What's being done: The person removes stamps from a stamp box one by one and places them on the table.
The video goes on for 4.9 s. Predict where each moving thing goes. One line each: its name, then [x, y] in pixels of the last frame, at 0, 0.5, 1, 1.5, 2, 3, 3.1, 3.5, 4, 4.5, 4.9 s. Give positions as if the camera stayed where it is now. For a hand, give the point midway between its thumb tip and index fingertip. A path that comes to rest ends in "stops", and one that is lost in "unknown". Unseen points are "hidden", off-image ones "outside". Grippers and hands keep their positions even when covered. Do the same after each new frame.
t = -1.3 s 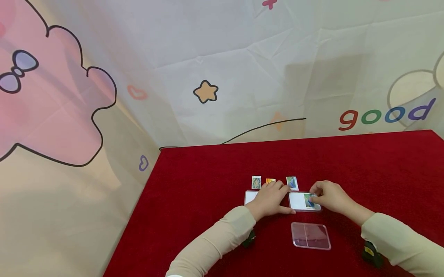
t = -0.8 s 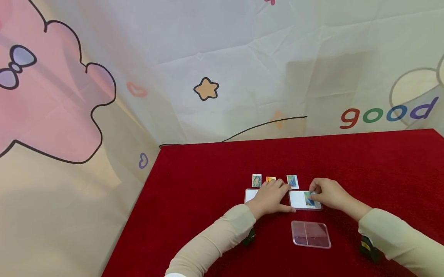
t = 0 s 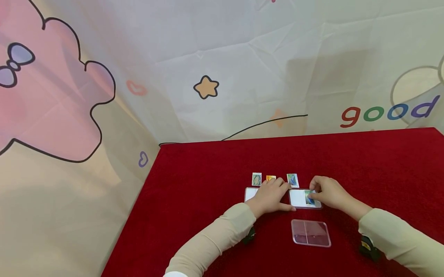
blue-green postage stamp: [310, 198] [309, 198] [309, 196] [310, 192] [306, 180] stops
right hand: [307, 190] [306, 186] [307, 184] [307, 181] [304, 169] [303, 167] [305, 168] [305, 170] stops

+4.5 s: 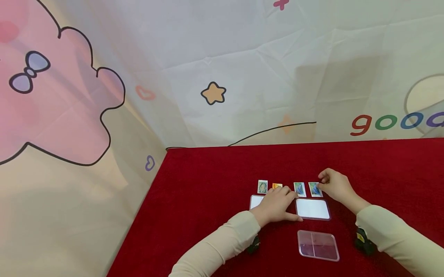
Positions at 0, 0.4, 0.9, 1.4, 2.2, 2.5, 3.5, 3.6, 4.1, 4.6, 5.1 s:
right hand: [314, 179] [315, 181] [313, 182] [311, 189] [309, 205] [308, 214] [304, 234] [304, 236] [306, 237] stops

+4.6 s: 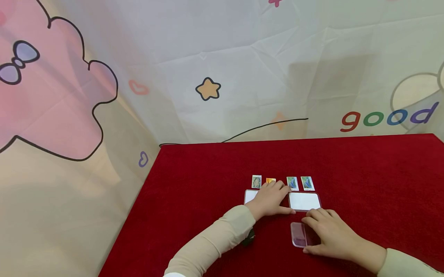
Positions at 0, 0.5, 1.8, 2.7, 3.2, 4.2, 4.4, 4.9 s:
clear plastic box lid: [310, 235] [311, 236] [313, 222] [312, 209] [307, 203] stops
right hand: [300, 229] [301, 230] [302, 217] [301, 205] [299, 199] [296, 197] stops

